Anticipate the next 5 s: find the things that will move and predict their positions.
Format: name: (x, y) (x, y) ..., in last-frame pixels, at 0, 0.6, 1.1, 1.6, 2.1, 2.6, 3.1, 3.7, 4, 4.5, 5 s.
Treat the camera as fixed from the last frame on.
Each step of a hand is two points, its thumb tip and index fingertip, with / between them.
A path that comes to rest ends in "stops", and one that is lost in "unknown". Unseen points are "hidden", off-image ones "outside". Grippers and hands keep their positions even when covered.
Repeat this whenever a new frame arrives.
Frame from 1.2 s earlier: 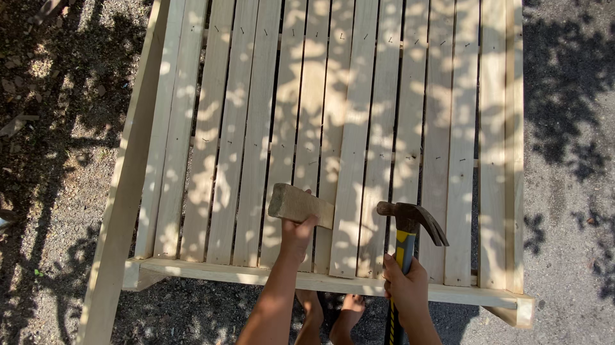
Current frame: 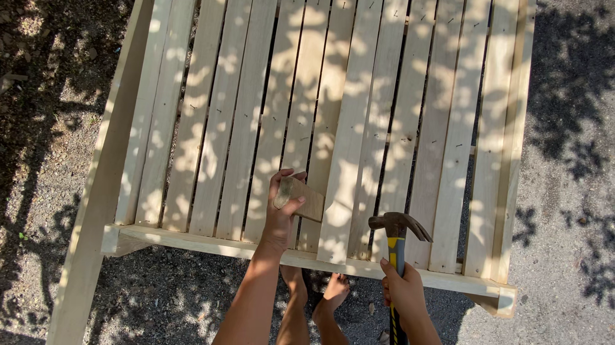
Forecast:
claw hammer with yellow and black handle: (396, 255) (358, 239) (371, 241) (354, 236) (361, 238) (388, 244) (352, 257) (375, 262) (362, 259) (356, 260) (381, 254)
short wooden block: (298, 198) (295, 202) (304, 206) (307, 201) (309, 213) (301, 197) (316, 206) (327, 211) (319, 208) (332, 213) (328, 210)
left hand: (301, 201)/(293, 177) (294, 207)/(293, 181) (310, 211)/(309, 188) (314, 208)/(311, 186) (318, 213)/(315, 193) (306, 205)/(306, 181) (331, 214)/(327, 190) (337, 218)/(334, 193) stops
right hand: (383, 260)/(389, 274) (346, 241)/(343, 242) (362, 247)/(366, 253) (355, 244)/(363, 247) (353, 242)/(357, 245) (383, 249)/(383, 266) (350, 268)/(356, 273) (372, 264)/(366, 278) (357, 259)/(354, 270) (352, 261)/(355, 269) (379, 251)/(376, 268)

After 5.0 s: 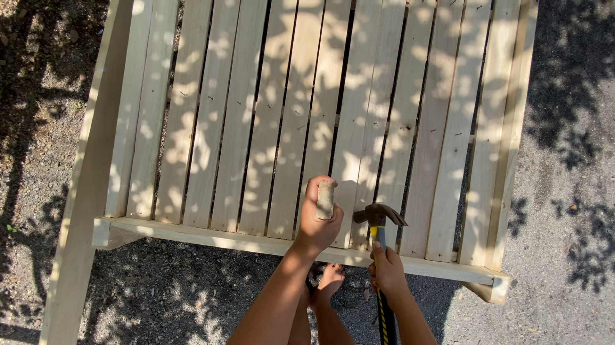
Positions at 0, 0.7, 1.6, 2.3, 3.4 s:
claw hammer with yellow and black handle: (379, 243) (380, 233) (396, 211) (402, 199) (397, 185)
short wooden block: (326, 201) (308, 186) (365, 194) (337, 167) (313, 144)
left hand: (335, 206)/(333, 182) (316, 193)/(311, 166) (367, 201)/(361, 179) (345, 181)/(340, 152) (326, 150)/(312, 126)
right hand: (376, 241)/(373, 258) (372, 240)/(380, 249) (396, 227)/(396, 225) (396, 212)/(401, 214) (392, 192)/(401, 197)

